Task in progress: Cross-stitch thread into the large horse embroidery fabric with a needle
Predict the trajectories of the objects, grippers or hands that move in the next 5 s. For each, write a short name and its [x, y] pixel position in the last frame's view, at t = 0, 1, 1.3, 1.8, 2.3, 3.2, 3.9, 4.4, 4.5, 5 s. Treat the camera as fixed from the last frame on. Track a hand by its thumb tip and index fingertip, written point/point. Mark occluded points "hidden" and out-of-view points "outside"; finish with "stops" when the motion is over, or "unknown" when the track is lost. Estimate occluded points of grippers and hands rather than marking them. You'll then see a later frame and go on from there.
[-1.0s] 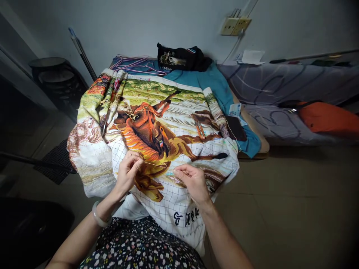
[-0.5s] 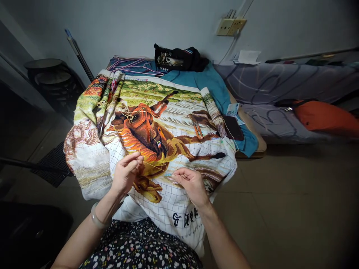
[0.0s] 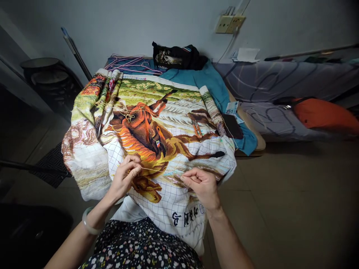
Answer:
yellow embroidery thread: [161, 173] [160, 190] [152, 180] [151, 179] [151, 179] [153, 178] [153, 177] [153, 176] [151, 172] [149, 175]
left hand: [140, 167]/[141, 172] [147, 179]/[149, 188] [149, 175]/[151, 185] [148, 173]/[150, 181] [148, 173]/[150, 181] [150, 174]/[151, 182] [150, 173]/[151, 181] [150, 173]/[152, 178] [149, 175]/[153, 174] [147, 176]/[145, 174]

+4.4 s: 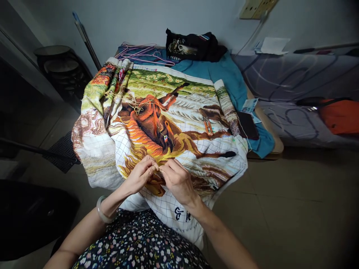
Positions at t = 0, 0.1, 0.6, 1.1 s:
left hand: [156, 167]/[158, 172] [156, 169]/[159, 168] [154, 169]/[152, 168] [154, 168]/[153, 169]

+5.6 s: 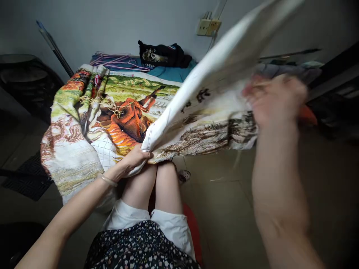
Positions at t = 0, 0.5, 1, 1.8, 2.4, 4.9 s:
large horse embroidery fabric: [140, 131] [132, 130] [131, 129] [131, 128] [131, 128] [127, 128]
sewing needle: hidden [159, 170] [155, 165] [154, 164] [153, 164] hidden

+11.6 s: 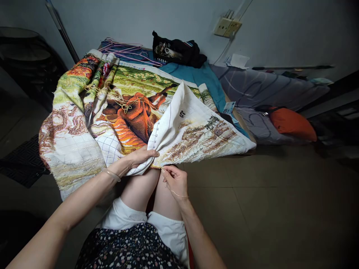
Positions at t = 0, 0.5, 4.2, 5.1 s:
yellow embroidery thread: [175, 192] [174, 192] [186, 166] [177, 164]
sewing needle: [160, 169] [160, 169] [206, 160] [159, 169]
right hand: [162, 169]/[160, 169] [162, 168]/[161, 170] [193, 162]/[190, 164] [163, 168]/[161, 169]

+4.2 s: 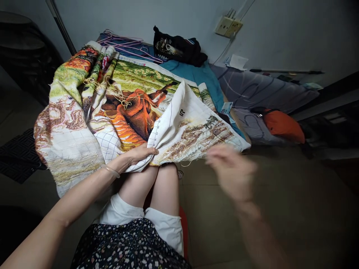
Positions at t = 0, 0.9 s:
yellow embroidery thread: [186, 164] [176, 161]
sewing needle: [205, 158] [159, 165]
right hand: [193, 159]/[190, 161] [162, 165]/[160, 166]

